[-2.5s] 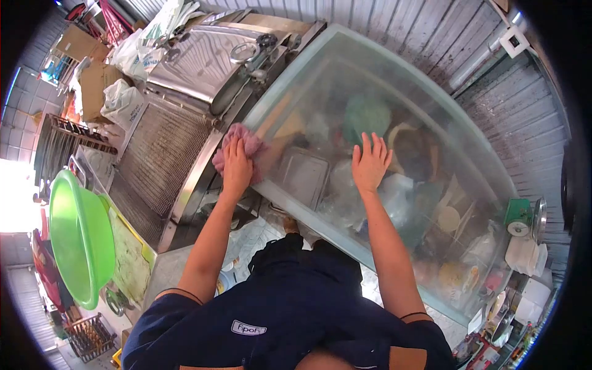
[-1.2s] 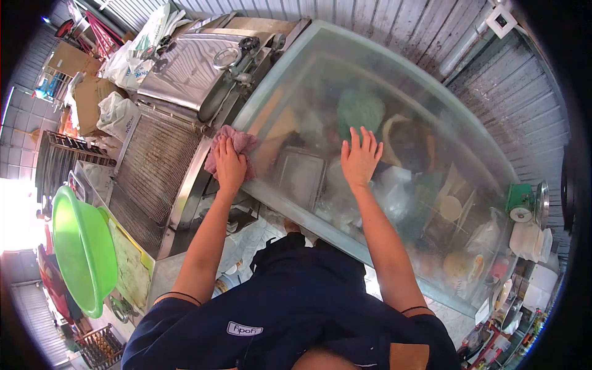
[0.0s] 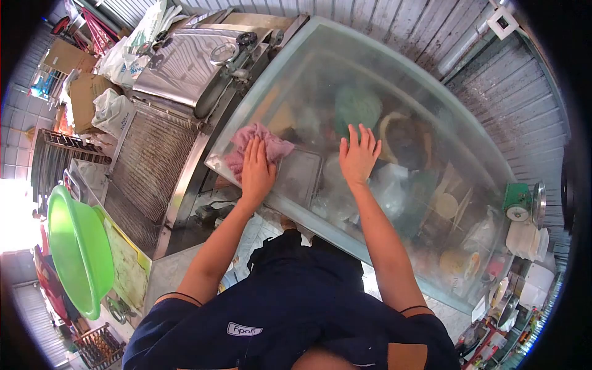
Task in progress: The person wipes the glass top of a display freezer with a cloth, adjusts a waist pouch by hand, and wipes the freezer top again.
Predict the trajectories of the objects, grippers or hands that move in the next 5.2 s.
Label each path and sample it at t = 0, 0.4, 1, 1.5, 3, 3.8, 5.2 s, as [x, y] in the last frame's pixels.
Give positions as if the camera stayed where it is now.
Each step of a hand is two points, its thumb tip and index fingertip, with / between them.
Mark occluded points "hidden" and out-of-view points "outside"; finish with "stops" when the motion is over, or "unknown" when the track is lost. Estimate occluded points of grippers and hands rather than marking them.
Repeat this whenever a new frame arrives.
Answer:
pink cloth: [257, 150] [253, 132] [262, 132] [277, 128] [284, 135] [284, 135] [294, 151]
left hand: [269, 163]/[260, 141] [267, 138]/[256, 118] [276, 142]/[266, 121] [293, 140]/[290, 118] [297, 141]/[289, 122] [298, 136]/[287, 115] [306, 155]/[296, 134]

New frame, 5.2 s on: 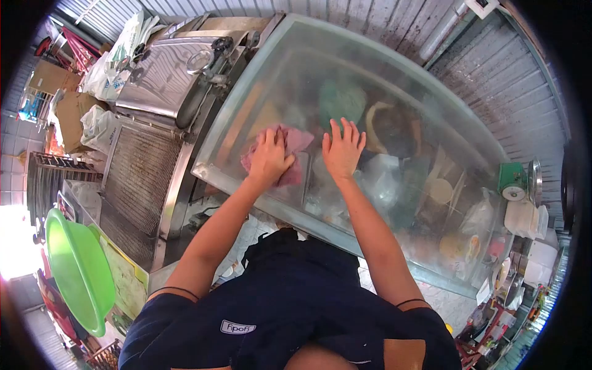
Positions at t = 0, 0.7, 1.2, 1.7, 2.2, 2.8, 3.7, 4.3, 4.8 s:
pink cloth: [278, 152] [280, 136] [281, 138] [284, 147] [285, 158] [290, 144] [281, 147] [277, 145] [256, 151]
left hand: [290, 155]/[278, 134] [292, 139]/[278, 116] [294, 140]/[282, 118] [297, 152]/[285, 128] [298, 163]/[289, 137] [302, 147]/[291, 122] [293, 148]/[280, 125] [295, 153]/[284, 128] [271, 156]/[252, 132]

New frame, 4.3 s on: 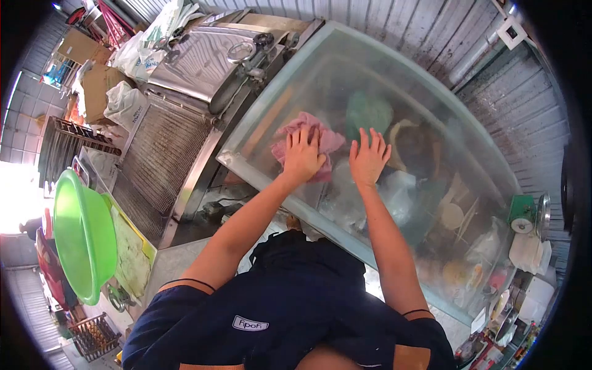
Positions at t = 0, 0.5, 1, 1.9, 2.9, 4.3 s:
pink cloth: [306, 144] [284, 147] [276, 142] [266, 140] [278, 150] [285, 158]
left hand: [322, 155]/[315, 129] [299, 154]/[283, 128] [286, 145]/[269, 125] [275, 138]/[252, 119] [293, 151]/[276, 129] [230, 142]/[224, 139]
right hand: [355, 142]/[362, 130] [355, 143]/[362, 130] [355, 142]/[363, 130] [355, 142]/[363, 129] [356, 143]/[364, 130] [270, 177]/[260, 154]

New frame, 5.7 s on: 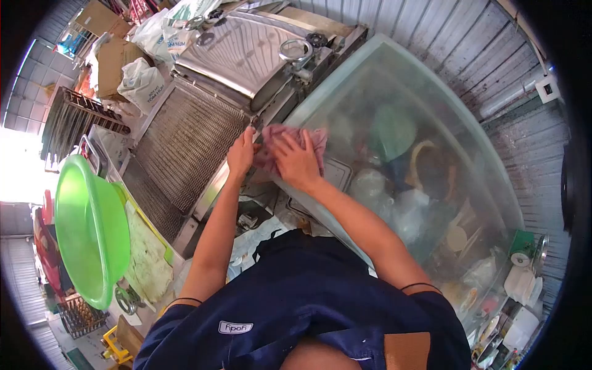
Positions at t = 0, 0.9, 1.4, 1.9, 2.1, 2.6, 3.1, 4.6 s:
pink cloth: [291, 152] [303, 159] [314, 179] [349, 169] [379, 153] [388, 148] [389, 132] [370, 175]
left hand: [248, 130]/[252, 135] [269, 137]/[261, 136] [267, 146]/[262, 144] [313, 155]/[312, 135] [343, 156]/[345, 136] [347, 152]/[348, 136] [346, 152]/[348, 136] [328, 149]/[326, 135]
right hand: [277, 162]/[269, 146] [291, 170]/[279, 155] [300, 192]/[290, 172] [334, 181]/[337, 159] [362, 160]/[371, 141] [373, 142]/[384, 127] [375, 124]/[388, 108] [357, 182]/[364, 161]

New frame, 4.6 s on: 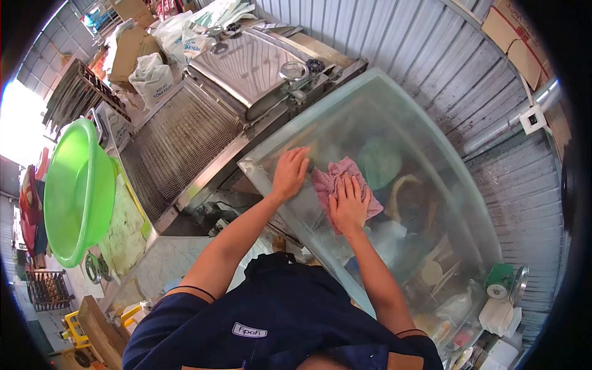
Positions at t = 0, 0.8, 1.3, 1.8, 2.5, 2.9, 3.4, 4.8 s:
pink cloth: [345, 191] [332, 200] [318, 193] [304, 187] [287, 190] [275, 181] [278, 181] [303, 160]
left hand: [308, 162]/[308, 150] [283, 172]/[284, 158] [279, 169]/[278, 155] [268, 161]/[269, 151] [259, 154]/[257, 141] [252, 145]/[251, 144] [254, 147]/[254, 144] [245, 137]/[248, 144]
right hand: [331, 196]/[340, 179] [321, 208]/[328, 191] unknown

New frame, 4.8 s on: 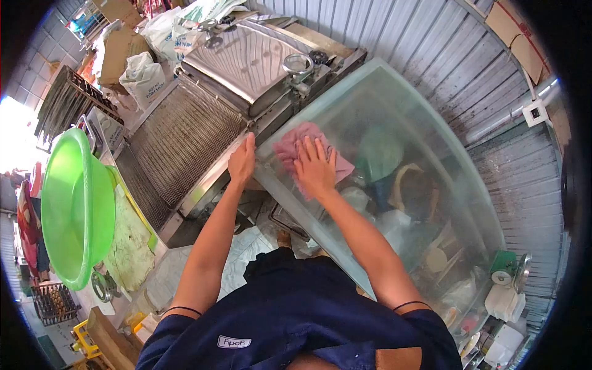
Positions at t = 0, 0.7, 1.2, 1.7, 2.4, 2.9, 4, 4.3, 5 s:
pink cloth: [312, 156] [311, 182] [362, 185] [363, 187] hidden hidden [366, 172] [368, 163] [374, 144]
left hand: [249, 135]/[252, 142] [279, 158]/[269, 141] [323, 170]/[322, 151] [321, 171]/[321, 151] unknown
right hand: [298, 161]/[302, 141] [296, 195]/[297, 172] [350, 191]/[361, 172] [350, 193]/[360, 175] unknown

